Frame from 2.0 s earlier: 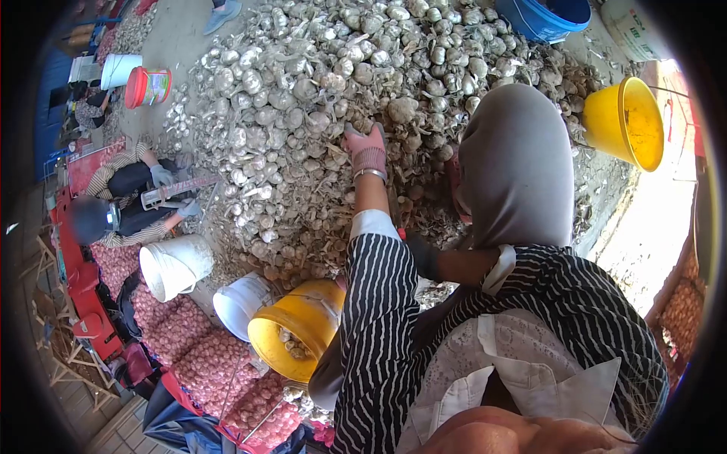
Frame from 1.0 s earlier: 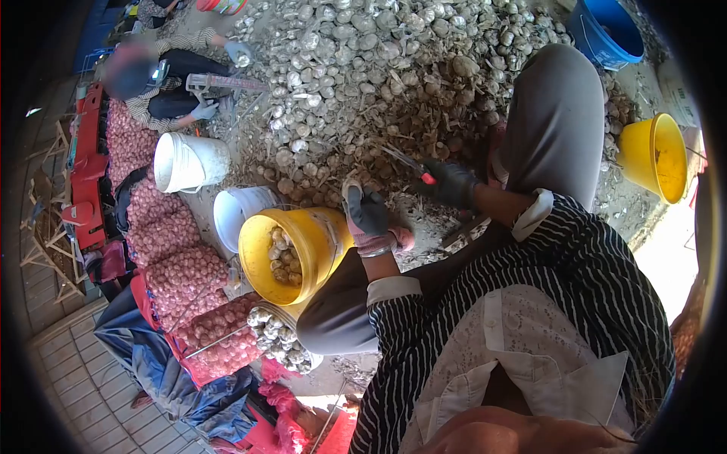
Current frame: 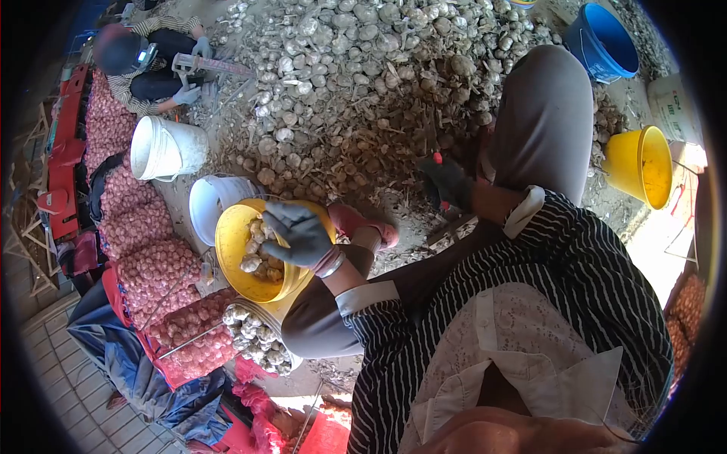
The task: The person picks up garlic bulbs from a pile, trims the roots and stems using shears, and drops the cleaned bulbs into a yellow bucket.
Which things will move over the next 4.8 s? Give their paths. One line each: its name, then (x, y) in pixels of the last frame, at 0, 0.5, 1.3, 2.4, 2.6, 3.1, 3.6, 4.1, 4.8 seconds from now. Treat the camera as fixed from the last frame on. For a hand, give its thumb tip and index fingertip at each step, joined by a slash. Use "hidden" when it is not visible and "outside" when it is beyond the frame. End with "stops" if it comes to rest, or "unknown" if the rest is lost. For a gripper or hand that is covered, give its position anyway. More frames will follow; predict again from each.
red-handled shears: (436, 153) (483, 125) (455, 127) (409, 173) (412, 176) (442, 128) (446, 123) (424, 147) (415, 180)
garlic bulb: hidden hidden (370, 147) (371, 175) (384, 179) (259, 244) hidden hidden hidden
garlic bulb: hidden hidden hidden hidden hidden hidden hidden (360, 153) (358, 187)
left hand: (272, 233)/(275, 206) (427, 160)/(426, 141) (379, 146)/(358, 141) (360, 184)/(374, 166) (376, 185)/(385, 171) (279, 234)/(290, 217) (408, 155)/(399, 148) (363, 155)/(362, 146) (345, 184)/(357, 170)
right hand: (419, 164)/(422, 174) (464, 118)/(457, 126) (438, 126)/(435, 131) (423, 183)/(413, 145) (426, 187)/(416, 155) (422, 135)/(421, 141) (429, 125)/(426, 130) (412, 159)/(414, 160) (412, 201)/(418, 188)

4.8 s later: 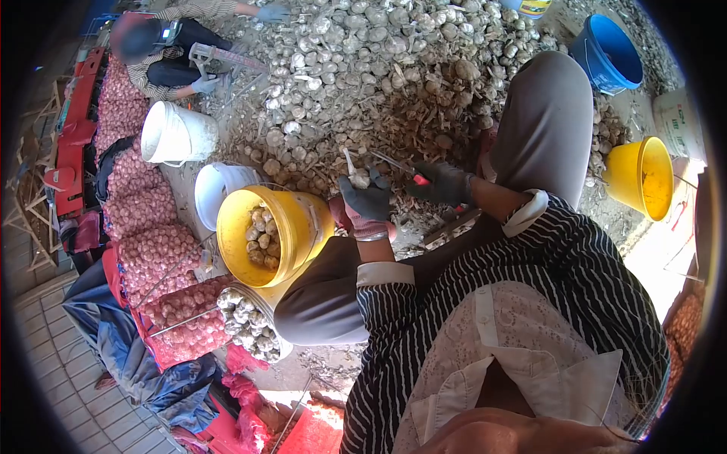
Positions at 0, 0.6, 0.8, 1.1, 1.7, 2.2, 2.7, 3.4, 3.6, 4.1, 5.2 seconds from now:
red-handled shears: (415, 175) (416, 155) (426, 135) (417, 140) (414, 146) (399, 171) (405, 175) (408, 182) (415, 182) (419, 161) (409, 166)
garlic bulb: (359, 178) (300, 210) (243, 251) hidden hidden hidden hidden hidden hidden hidden hidden
garlic bulb: hidden hidden hidden hidden (338, 132) (357, 158) (367, 174) (370, 182) (374, 184) (293, 208) hidden
left hand: (346, 174)/(359, 162) (293, 213)/(299, 195) (289, 197)/(296, 178) (351, 123)/(347, 123) (330, 139)/(338, 128) (357, 172)/(348, 155) (385, 186)/(387, 171) (383, 187)/(358, 167) (387, 190)/(364, 170) (303, 217)/(303, 198) (378, 173)/(364, 165)
right hand: (411, 195)/(417, 183) (405, 169)/(412, 176) (408, 144)/(411, 157) (404, 145)/(407, 155) (400, 156)/(405, 160) (402, 184)/(405, 162) (416, 189)/(413, 162) (424, 190)/(419, 174) (432, 188)/(427, 177) (414, 176)/(419, 172) (422, 177)/(415, 150)

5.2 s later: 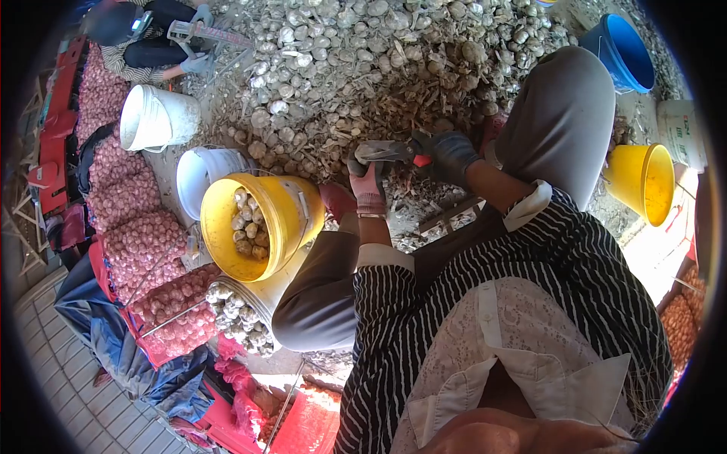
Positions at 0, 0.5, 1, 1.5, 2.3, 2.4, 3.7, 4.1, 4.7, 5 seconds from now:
red-handled shears: (410, 153) (422, 153) (414, 163) (417, 125) (407, 156) (407, 154) (416, 174) (422, 168) (423, 130) (440, 123)
garlic bulb: (365, 153) (354, 160) (366, 162) (240, 233) hidden hidden hidden hidden hidden hidden
garlic bulb: hidden hidden hidden hidden (361, 157) (370, 156) (372, 183) (384, 179) (226, 240) hidden
left hand: (374, 158)/(359, 149) (365, 165)/(356, 156) (362, 169)/(367, 158) (311, 183)/(320, 166) (364, 155)/(362, 152) (375, 159)/(362, 151) (385, 189)/(379, 178) (390, 188)/(390, 179) (363, 164)/(352, 150) (441, 200)/(433, 187)
right hand: (424, 166)/(417, 136) (423, 172)/(426, 160) (409, 179)/(414, 171) (402, 133)/(399, 150) (408, 171)/(416, 153) (410, 172)/(416, 153) (435, 176)/(430, 165) (441, 175)/(432, 165) (411, 137)/(413, 152) (422, 128)/(423, 144)

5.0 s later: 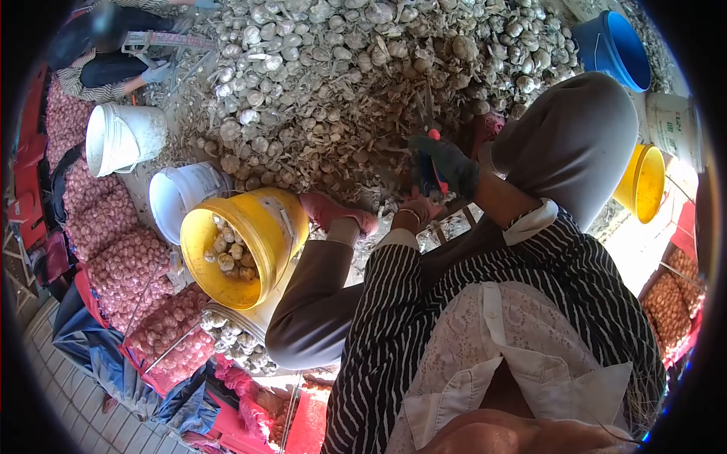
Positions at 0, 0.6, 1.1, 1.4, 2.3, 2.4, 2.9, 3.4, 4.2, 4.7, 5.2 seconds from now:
red-handled shears: (433, 133) (414, 147) (402, 162) (407, 182) (414, 188) (412, 182) (409, 187) (402, 186) (413, 147) (407, 154) (400, 171)
garlic bulb: hidden hidden (345, 166) (352, 184) (365, 207) (375, 201) (348, 193) (355, 184) hidden hidden hidden
garlic bulb: hidden hidden hidden hidden hidden hidden hidden hidden (335, 139) (348, 140) (370, 187)
left hand: (429, 200)/(419, 186) (371, 157)/(348, 157) (356, 174)/(338, 158) (366, 188)/(351, 176) (381, 212)/(386, 204) (384, 206)/(388, 196) (335, 192)/(347, 193) (351, 186)/(359, 180) (330, 119)/(330, 128) (335, 126)/(337, 123) (344, 179)/(356, 171)
right hand: (413, 140)/(414, 156) (402, 165)/(401, 163) (419, 174)/(413, 133) (426, 195)/(417, 152) (433, 195)/(421, 177) (432, 191)/(422, 176) (414, 202)/(415, 178) (400, 202)/(407, 189) (395, 158)/(399, 165) (396, 166)/(403, 162) (392, 186)/(396, 180)

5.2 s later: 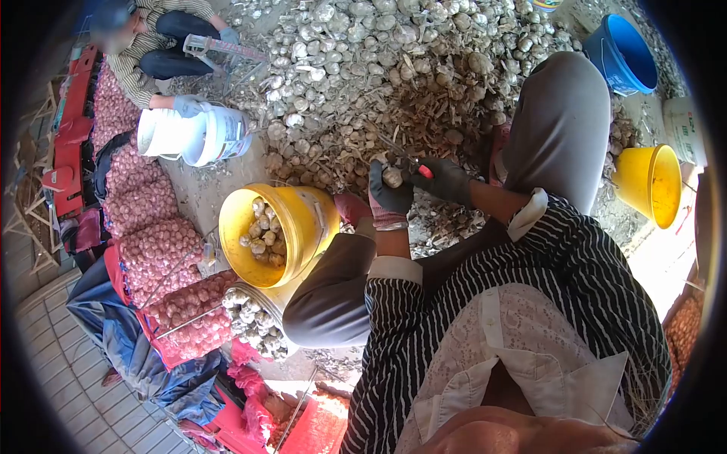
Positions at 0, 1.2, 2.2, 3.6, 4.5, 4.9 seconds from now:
red-handled shears: (419, 167) (421, 154) (429, 180) (452, 135) (424, 155) (421, 172)
garlic bulb: hidden (379, 154) (386, 179) hidden hidden hidden
garlic bulb: hidden hidden hidden hidden (362, 154) (374, 173)
left hand: (369, 168)/(380, 163) (384, 151)/(373, 149) (395, 184)/(378, 173) (366, 166)/(368, 154) (358, 160)/(365, 155) (367, 179)/(374, 172)
right hand: (411, 179)/(416, 176) (411, 163)/(417, 162) (442, 189)/(438, 176) (436, 136)/(434, 147) (422, 171)/(427, 153) (431, 180)/(423, 148)

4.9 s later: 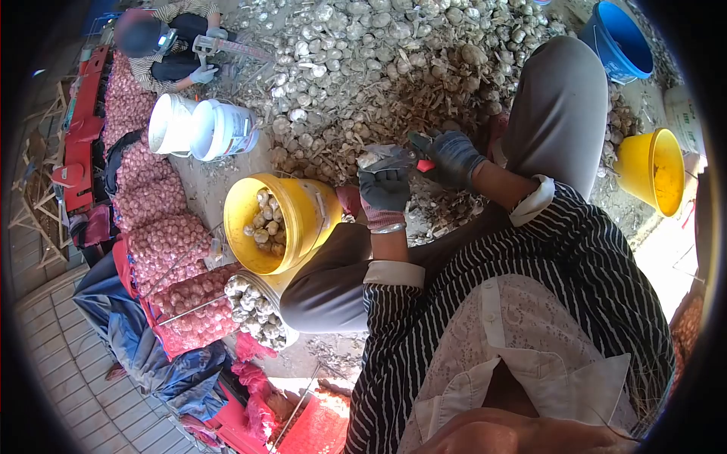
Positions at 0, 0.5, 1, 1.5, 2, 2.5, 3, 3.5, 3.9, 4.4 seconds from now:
red-handled shears: (415, 158) (420, 165) (417, 163) (420, 156) (423, 137) (420, 147) (414, 154) (410, 157) (420, 161) (417, 159)
garlic bulb: (369, 160) (383, 165) (367, 173) (369, 174) hidden hidden hidden hidden hidden hidden
garlic bulb: hidden hidden hidden hidden hidden (348, 163) (347, 147) (373, 155) (378, 164) (369, 168)
left hand: (362, 166)/(369, 159) (374, 167)/(387, 156) (357, 175)/(365, 165) (374, 173)/(369, 166) (353, 174)/(357, 172) (360, 156)/(343, 163) (341, 151)/(348, 146) (357, 153)/(378, 150) (375, 161)/(379, 157) (381, 166)/(365, 161)
right hand: (424, 165)/(416, 134) (435, 174)/(429, 158) (423, 175)/(424, 157) (419, 169)/(421, 159) (409, 148)/(413, 153) (411, 157)/(418, 153) (408, 166)/(417, 157) (404, 173)/(412, 164) (421, 176)/(427, 164) (416, 168)/(420, 154)

